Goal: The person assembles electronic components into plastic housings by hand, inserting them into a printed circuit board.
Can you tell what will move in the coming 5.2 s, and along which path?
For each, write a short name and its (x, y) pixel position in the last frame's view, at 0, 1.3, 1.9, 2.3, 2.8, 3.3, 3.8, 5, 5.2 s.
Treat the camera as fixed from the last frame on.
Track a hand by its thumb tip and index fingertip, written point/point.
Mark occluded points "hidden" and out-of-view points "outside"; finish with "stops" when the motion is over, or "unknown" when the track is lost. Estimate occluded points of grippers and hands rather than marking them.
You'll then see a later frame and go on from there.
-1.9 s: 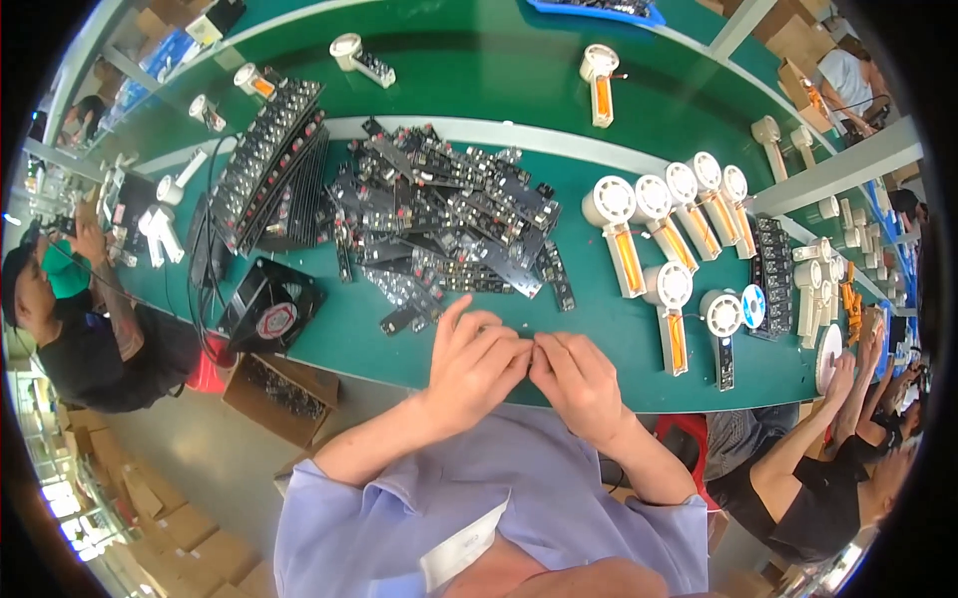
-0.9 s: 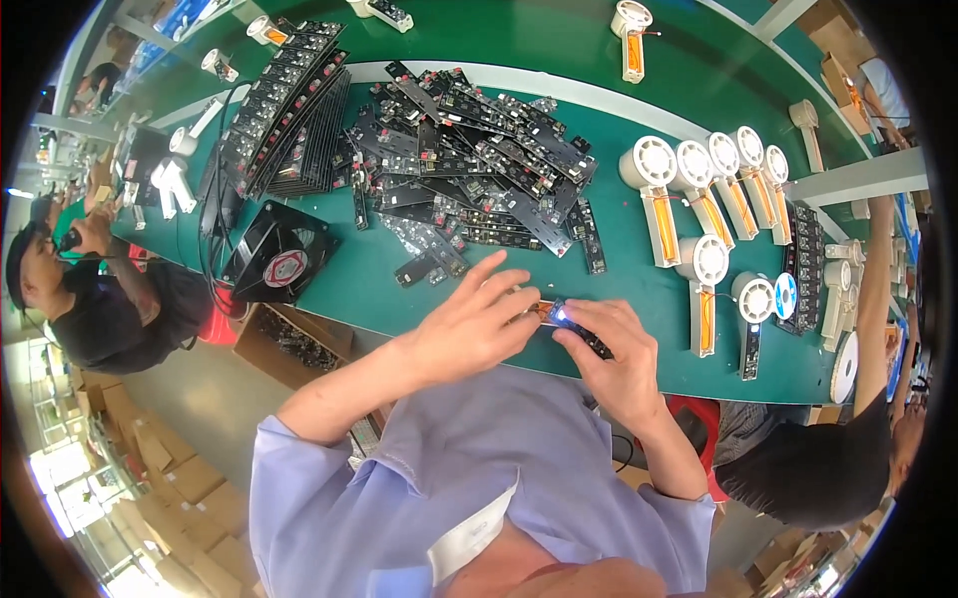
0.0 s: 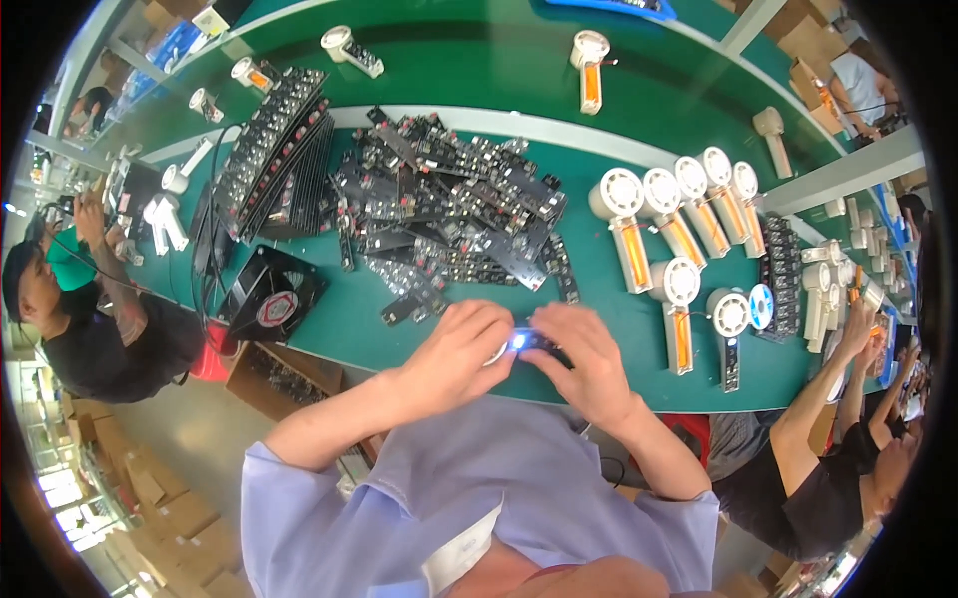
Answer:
white handheld fan housing: (506, 345) (467, 42) stops
white handheld fan housing: (590, 66) (584, 56) (537, 337) (538, 337) (556, 343) (561, 346) (563, 341) (558, 339) (561, 347)
narrow black circuit board: (540, 342) (487, 54) stops
narrow black circuit board: hidden hidden (480, 233) (600, 306) (588, 339) (587, 349) (586, 347) (589, 346) (586, 353)
left hand: (505, 359)/(516, 336) (449, 185)/(463, 169) (452, 244)/(460, 215) (503, 327)/(511, 290) (550, 341)/(552, 331) (547, 339)/(554, 333) (550, 330)/(553, 328) (550, 327)/(555, 324) (550, 336)/(553, 330)
right hand: (533, 350)/(537, 324) (568, 83)/(588, 83) (566, 351)/(574, 303) (594, 314)/(590, 286) (576, 346)/(580, 322) (576, 343)/(580, 323) (571, 338)/(579, 319) (573, 336)/(579, 314) (572, 347)/(578, 322)

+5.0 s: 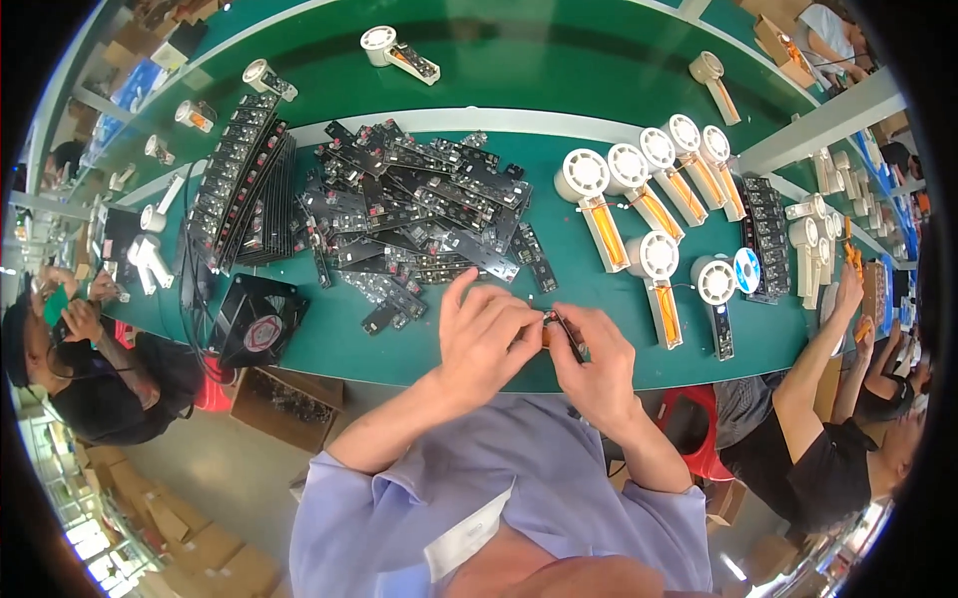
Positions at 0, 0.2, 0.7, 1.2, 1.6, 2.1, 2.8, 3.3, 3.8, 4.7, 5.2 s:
left hand: (530, 322)/(533, 319) (530, 330)/(532, 324) (531, 328)/(540, 323) (538, 327)/(539, 320) (541, 334)/(540, 327) (524, 319)/(522, 291) (531, 332)/(539, 321) (527, 334)/(531, 323) (528, 326)/(533, 315) (528, 322)/(532, 318) (533, 330)/(534, 324)

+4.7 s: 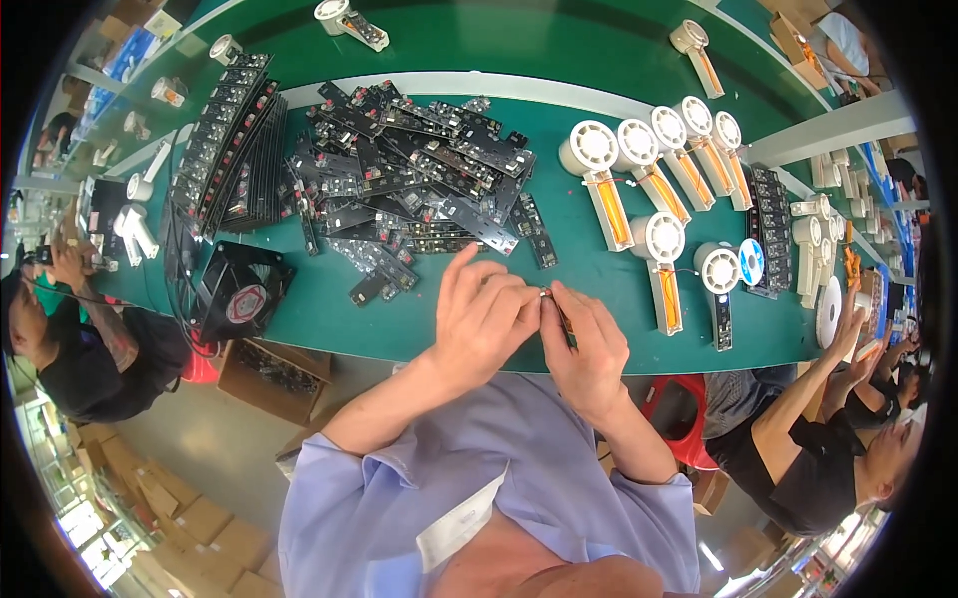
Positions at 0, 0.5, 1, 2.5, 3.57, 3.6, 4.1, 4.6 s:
white handheld fan housing: hidden hidden hidden (550, 308) (519, 315) (519, 318) (520, 310) (539, 311)
narrow black circuit board: (561, 317) (554, 303) (559, 307) hidden (544, 318) (546, 319) (541, 311) (551, 313)
left hand: (526, 296)/(530, 291) (531, 304)/(533, 297) (526, 300)/(533, 298) (530, 305)/(536, 291) (504, 327)/(521, 302) (504, 328)/(519, 303) (511, 327)/(525, 285) (515, 325)/(523, 303)
right hand: (546, 307)/(555, 283) (550, 307)/(555, 282) (550, 305)/(555, 284) (556, 317)/(552, 284) (529, 335)/(533, 303) (527, 336)/(534, 303) (540, 337)/(540, 310) (553, 340)/(544, 309)

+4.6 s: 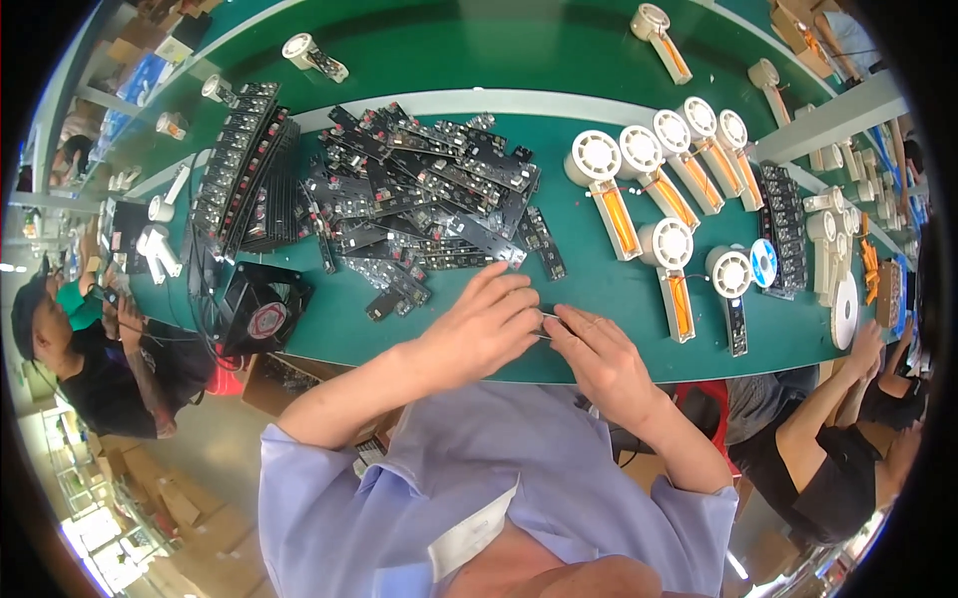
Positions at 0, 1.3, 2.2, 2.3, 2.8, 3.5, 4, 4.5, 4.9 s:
white handheld fan housing: (539, 326) (358, 27) stops
white handheld fan housing: (657, 39) (652, 34) (530, 338) (530, 338) (526, 329) (525, 329) (537, 332) (552, 335) (553, 335)
narrow black circuit board: (551, 327) (375, 32) stops
narrow black circuit board: hidden hidden (539, 222) (570, 237) (591, 316) (590, 315) (589, 331) (579, 340) (577, 342)
left hand: (526, 339)/(532, 317) (466, 196)/(482, 160) (522, 236)/(527, 205) (512, 263)/(517, 221) (495, 382)/(515, 371) (503, 363)/(527, 359) (539, 333)/(542, 319) stops
right hand: (565, 352)/(554, 322) (658, 60)/(667, 48) (533, 249)/(537, 196) (558, 254)/(561, 209) (572, 312)/(578, 294) (572, 310)/(577, 291) (576, 320)/(579, 299) (565, 334)/(571, 311) (566, 332)/(568, 310)

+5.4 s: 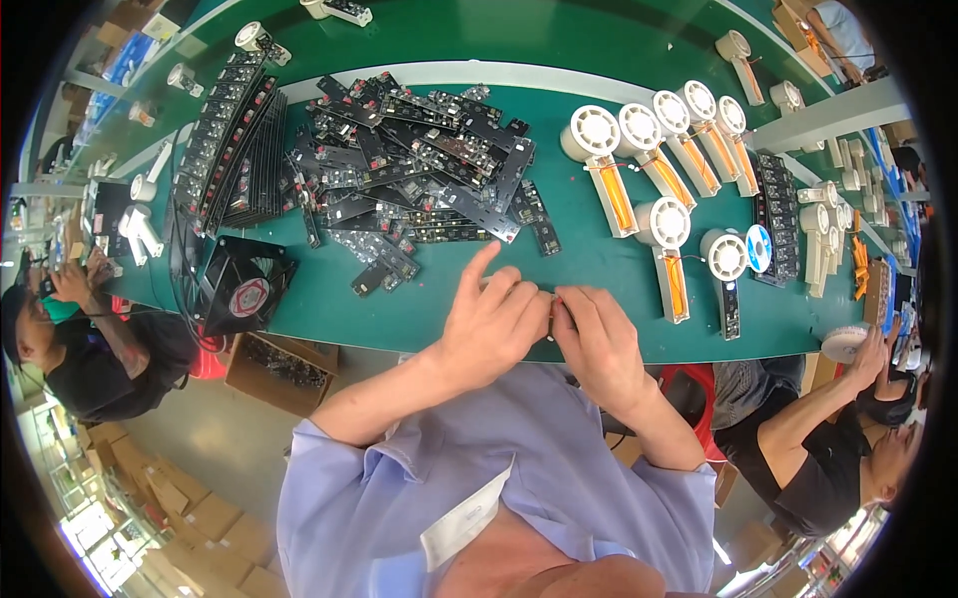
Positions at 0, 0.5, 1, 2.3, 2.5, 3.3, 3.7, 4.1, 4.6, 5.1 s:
white handheld fan housing: hidden hidden hidden (555, 300) (553, 300) (553, 301) (551, 302) (551, 301) (545, 297) (525, 297)
narrow black circuit board: (563, 311) (579, 315) (576, 316) (580, 328) (578, 328) (574, 324) (564, 311) (563, 308) (561, 303) (560, 299)
left hand: (540, 312)/(540, 299) (540, 311)/(544, 294) (539, 314)/(545, 297) (530, 306)/(541, 298) (535, 309)/(542, 297) (532, 306)/(541, 299) (531, 307)/(540, 301) (536, 315)/(540, 298) (533, 309)/(539, 302) (518, 316)/(528, 304)

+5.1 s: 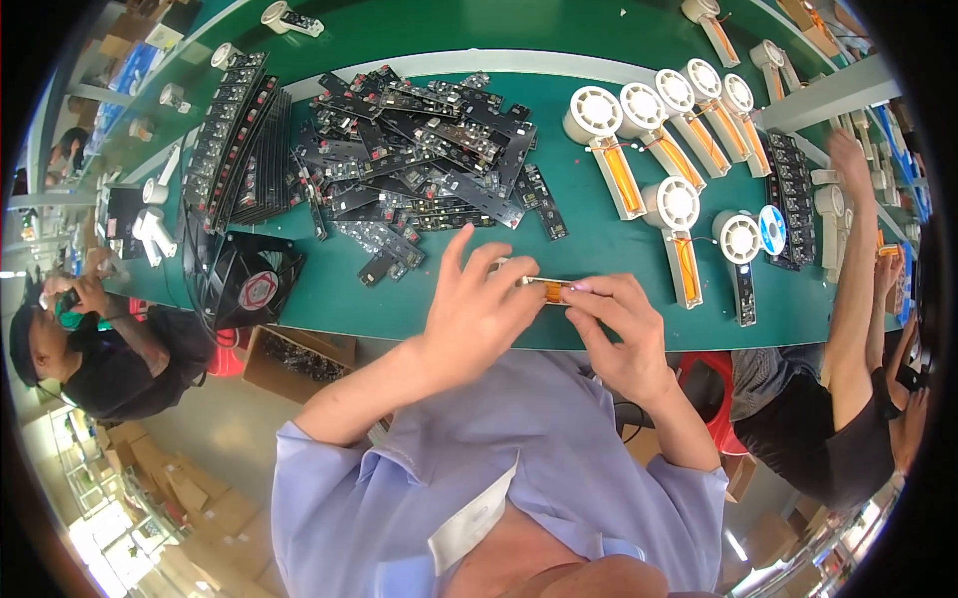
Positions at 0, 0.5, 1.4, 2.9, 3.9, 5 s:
white handheld fan housing: (530, 284) (528, 291) (527, 298) outside outside hidden
white handheld fan housing: (708, 25) (708, 25) (708, 25) (556, 196) (539, 293) (519, 275)
narrow black circuit board: (563, 284) (567, 291) (562, 307) outside outside hidden
narrow black circuit board: hidden hidden hidden (408, 71) (585, 291) (581, 303)
left hand: (527, 305)/(536, 291) (512, 317)/(527, 300) (523, 310)/(532, 290) (404, 83)/(401, 59) (542, 294)/(550, 263) (539, 290)/(547, 282)
right hand: (572, 313)/(569, 291) (559, 309)/(560, 288) (550, 318)/(546, 291) (594, 242)/(585, 209) (573, 291)/(570, 268) (567, 296)/(571, 272)

